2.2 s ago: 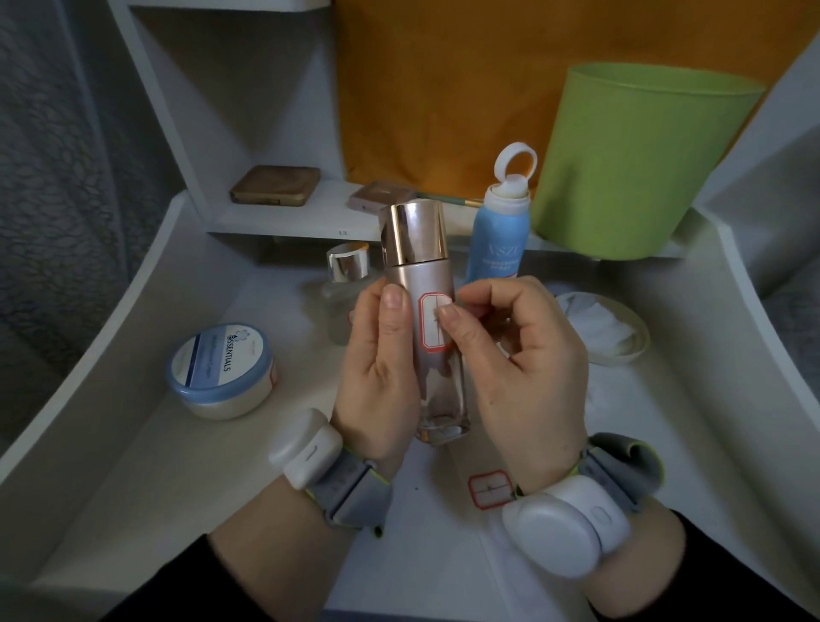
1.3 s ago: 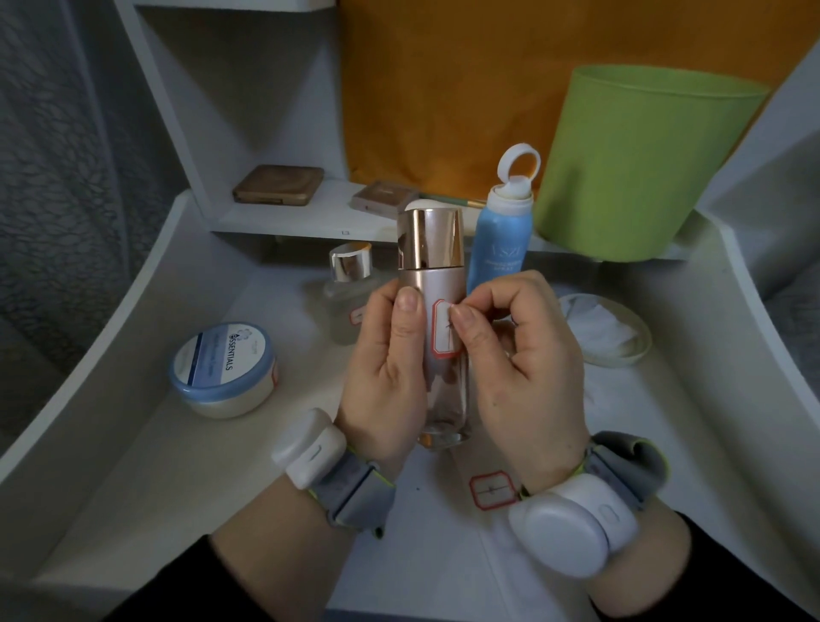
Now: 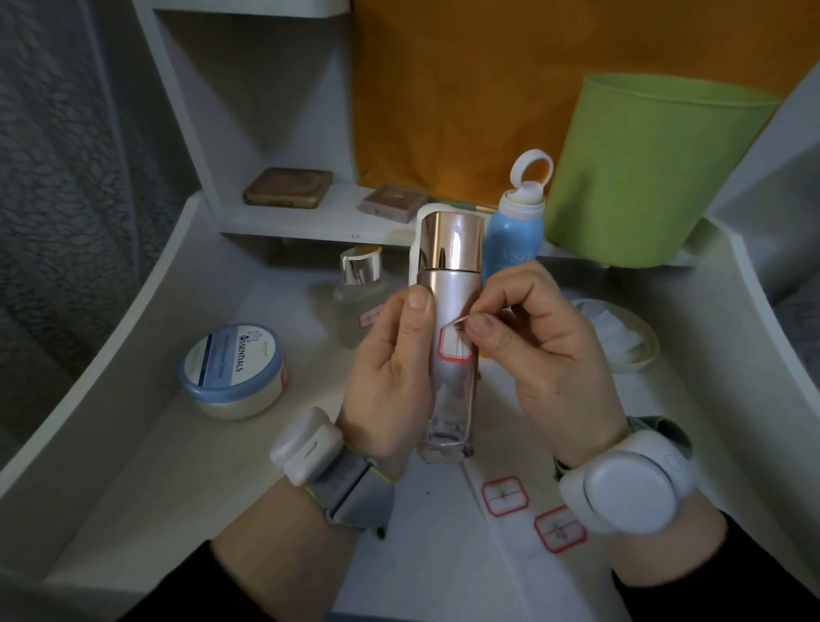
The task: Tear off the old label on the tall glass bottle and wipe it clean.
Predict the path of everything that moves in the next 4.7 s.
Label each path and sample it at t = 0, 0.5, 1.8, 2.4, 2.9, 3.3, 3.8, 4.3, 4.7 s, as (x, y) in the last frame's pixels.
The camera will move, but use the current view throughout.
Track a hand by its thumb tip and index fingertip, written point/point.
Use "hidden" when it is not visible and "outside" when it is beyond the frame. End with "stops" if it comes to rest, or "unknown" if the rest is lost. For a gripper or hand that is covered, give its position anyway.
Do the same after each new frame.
tall rose-gold glass bottle: (448, 333) (429, 320) (427, 322) (425, 324) (430, 313) (457, 292) (520, 241) (557, 219) (541, 228)
old red-bordered bottle label: (455, 340) (442, 323) (456, 327) (456, 327) (465, 312) (503, 285) (662, 164) (738, 18) (626, 74)
left hand: (421, 292)/(457, 301) (407, 287)/(428, 291) (414, 291)/(425, 276) (389, 286)/(429, 281) (393, 269)/(434, 275) (411, 218)/(458, 247) (483, 156)/(543, 207) (515, 119)/(579, 179) (500, 121)/(548, 184)
right hand: (470, 316)/(475, 314) (455, 331)/(480, 306) (456, 336)/(455, 345) (465, 332)/(457, 341) (477, 321)/(470, 327) (518, 292)/(502, 303) (669, 190)/(651, 194) (735, 48)/(754, 23) (653, 55)/(633, 74)

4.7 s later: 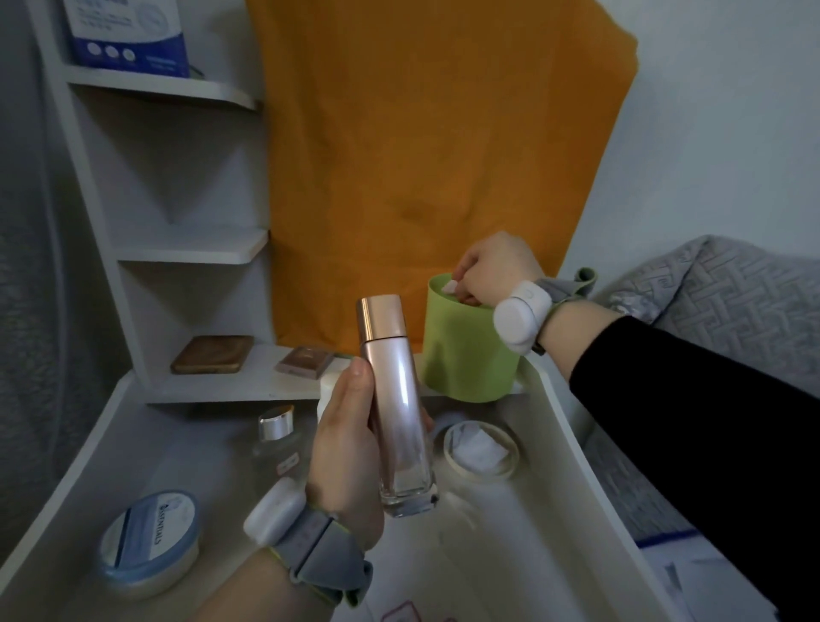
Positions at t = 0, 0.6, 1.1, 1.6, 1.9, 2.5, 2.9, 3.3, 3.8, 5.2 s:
tall rose-gold glass bottle: (396, 404) (386, 414) (387, 421) (376, 416) (349, 436) (331, 468) (334, 465) (335, 460) (333, 460) (354, 484)
small white wipe: (459, 510) (459, 510) (459, 510) (459, 510) (459, 510) hidden hidden hidden (469, 519) (343, 513)
left hand: (360, 348)/(401, 370) (354, 360)/(392, 376) (354, 359)/(390, 379) (345, 378)/(376, 386) (341, 386)/(351, 391) (341, 468)/(335, 432) (347, 470)/(333, 427) (350, 487)/(334, 440) (361, 485)/(335, 445) (314, 462)/(357, 464)
right hand: (463, 276)/(455, 285) (450, 295)/(463, 287) (447, 287)/(437, 287) (441, 297)/(432, 293) (418, 399)/(413, 395) (426, 566)/(396, 530) (435, 563)/(397, 531) (470, 519)/(440, 495) (482, 515)/(456, 496) (380, 497)/(354, 498)

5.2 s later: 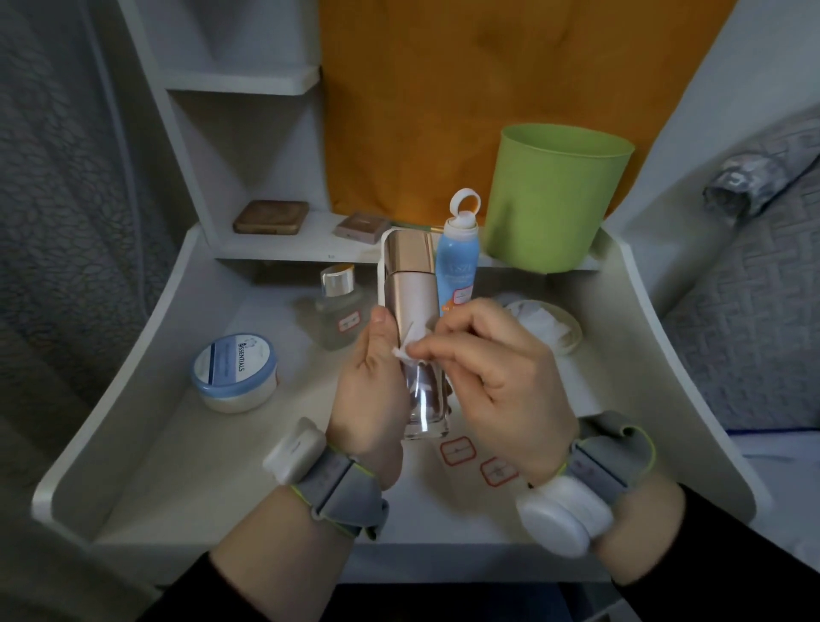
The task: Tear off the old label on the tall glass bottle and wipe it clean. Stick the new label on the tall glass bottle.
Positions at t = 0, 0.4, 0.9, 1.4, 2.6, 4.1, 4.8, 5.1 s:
tall rose-gold glass bottle: (416, 331) (414, 321) (430, 326) (429, 327) (400, 325) (383, 317) stops
small white wipe: (410, 344) (423, 328) (441, 285) (435, 282) (488, 323) hidden hidden hidden
white label backing sheet: (477, 464) (477, 464) (477, 464) (477, 464) (477, 464) (475, 438) (464, 413) (466, 404)
new red-bordered label: (457, 450) (457, 450) (457, 450) (457, 450) (457, 450) (448, 427) (449, 401) (457, 398)
left hand: (378, 305)/(419, 315) (375, 291)/(442, 321) (399, 292)/(473, 332) (399, 291)/(466, 331) (453, 335)/(418, 317) (420, 364)/(396, 369) (447, 362)/(452, 364) (454, 365)/(464, 366)
right hand: (445, 337)/(419, 337) (453, 329)/(436, 323) (457, 299)/(455, 286) (447, 295)/(448, 285) (496, 334)/(497, 323) (490, 361)/(479, 357) (471, 386)/(462, 365) (480, 380)/(475, 365)

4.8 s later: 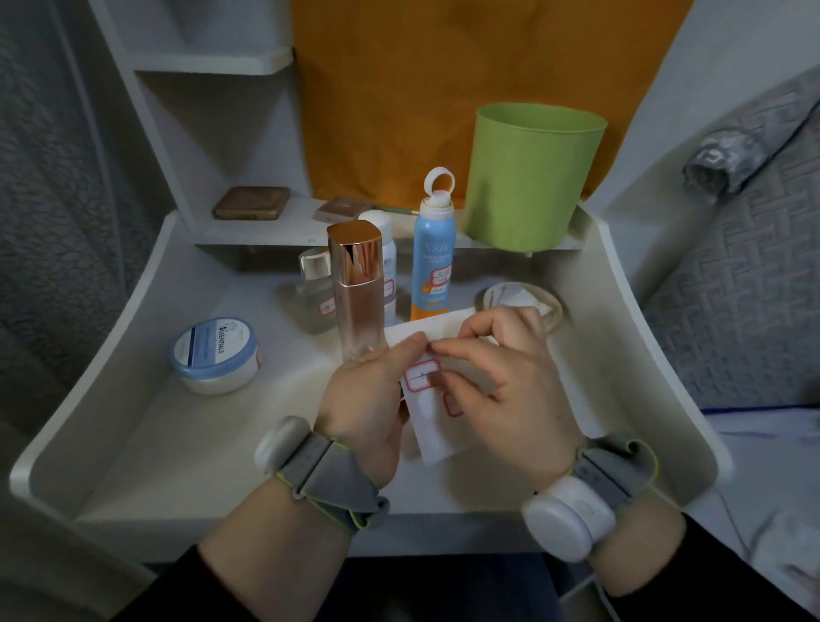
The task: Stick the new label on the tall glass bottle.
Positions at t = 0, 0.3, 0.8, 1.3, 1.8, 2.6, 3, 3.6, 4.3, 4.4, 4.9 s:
tall rose-gold glass bottle: (359, 298) (359, 298) (359, 298) (359, 298) (359, 298) (359, 298) (359, 298) (340, 295) (356, 309) (360, 308) (365, 309)
white label backing sheet: (438, 387) (440, 378) (446, 382) (446, 386) (439, 393) (441, 403) (419, 415) stops
new red-bordered label: (422, 375) (429, 371) (436, 370) (439, 373) (430, 379) (442, 356) (410, 317) (377, 286) (361, 305) (359, 308) (353, 314)
left hand: (422, 338)/(429, 342) (430, 341)/(439, 342) (438, 342)/(445, 347) (443, 339)/(438, 351) (441, 342)/(444, 352) (416, 351)/(423, 363) (381, 335)/(326, 324) (388, 311)/(359, 283) (314, 282)/(354, 287) (321, 285)/(354, 289) (327, 286)/(356, 289)
right hand: (444, 360)/(436, 341) (455, 356)/(448, 340) (464, 352)/(449, 353) (461, 362)/(452, 358) (451, 369)/(446, 372) (441, 359)/(453, 353) (417, 312)/(429, 314) (409, 275)/(403, 289) (373, 317)/(386, 300) (372, 319)/(383, 303) (364, 309)/(378, 306)

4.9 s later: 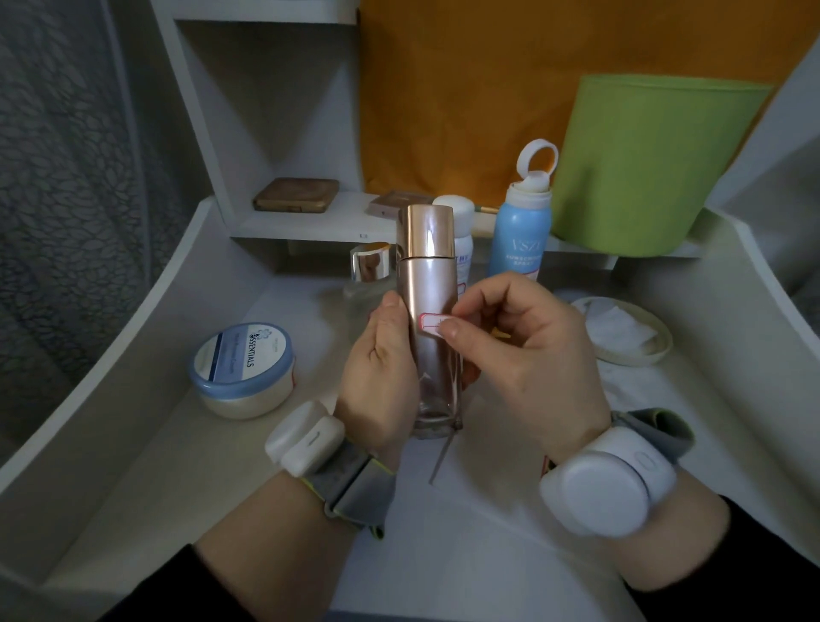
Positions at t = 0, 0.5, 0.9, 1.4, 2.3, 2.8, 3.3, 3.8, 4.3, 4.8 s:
tall rose-gold glass bottle: (430, 321) (430, 322) (434, 322) (441, 322) (431, 316) (434, 314) (439, 310) (438, 308) (396, 283) (288, 219)
new red-bordered label: (438, 324) (434, 328) (439, 327) (448, 321) (439, 320) (440, 314) (441, 310) (439, 309) (400, 295) (301, 240)
left hand: (385, 289)/(417, 296) (386, 289)/(423, 290) (389, 287)/(430, 295) (429, 290)/(450, 283) (425, 304)/(429, 277) (428, 301)/(400, 257) (432, 306)/(398, 242) (403, 300)/(398, 257) (450, 311)/(390, 265) (346, 258)/(292, 213)
right hand: (438, 320)/(456, 316) (437, 326)/(451, 319) (436, 327)/(453, 320) (441, 327)/(454, 305) (446, 302)/(441, 278) (456, 308)/(440, 270) (459, 311)/(446, 268) (452, 314)/(441, 271) (468, 311)/(449, 277) (442, 340)/(429, 310)

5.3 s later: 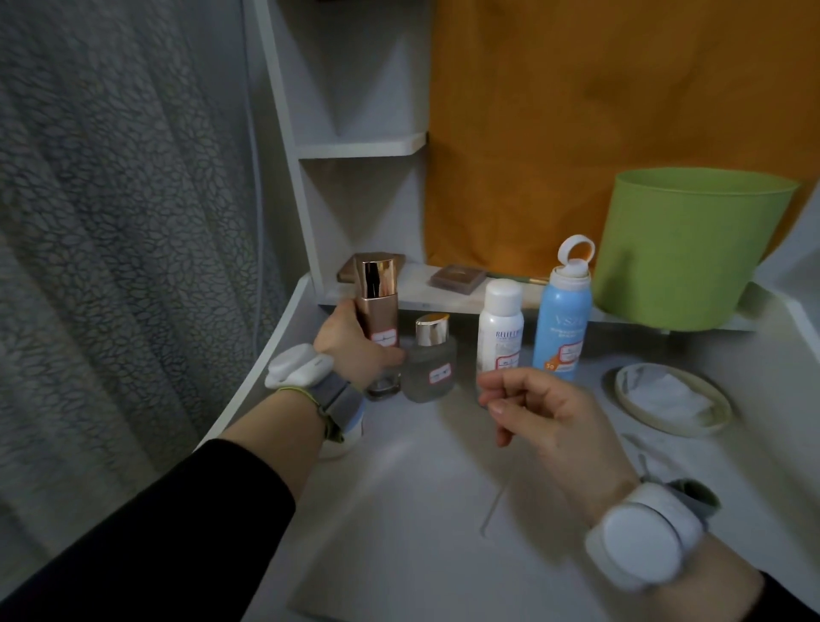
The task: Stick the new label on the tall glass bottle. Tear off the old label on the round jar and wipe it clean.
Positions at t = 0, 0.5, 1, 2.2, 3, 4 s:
round white jar with blue lid: (343, 436) (343, 436) (382, 402) (477, 394) (492, 398) (492, 407)
old red-bordered jar label: hidden hidden (406, 395) (500, 395) (507, 383) (516, 376)
left hand: (403, 350)/(368, 312) (398, 371)/(358, 321) (416, 409)/(386, 358) (500, 439)/(468, 345) (514, 422)/(476, 343) (513, 406)/(480, 369)
right hand: (489, 404)/(480, 385) (486, 408)/(478, 387) (493, 397)/(485, 381) (511, 381)/(509, 365) (523, 363)/(522, 365) (542, 356)/(538, 362)

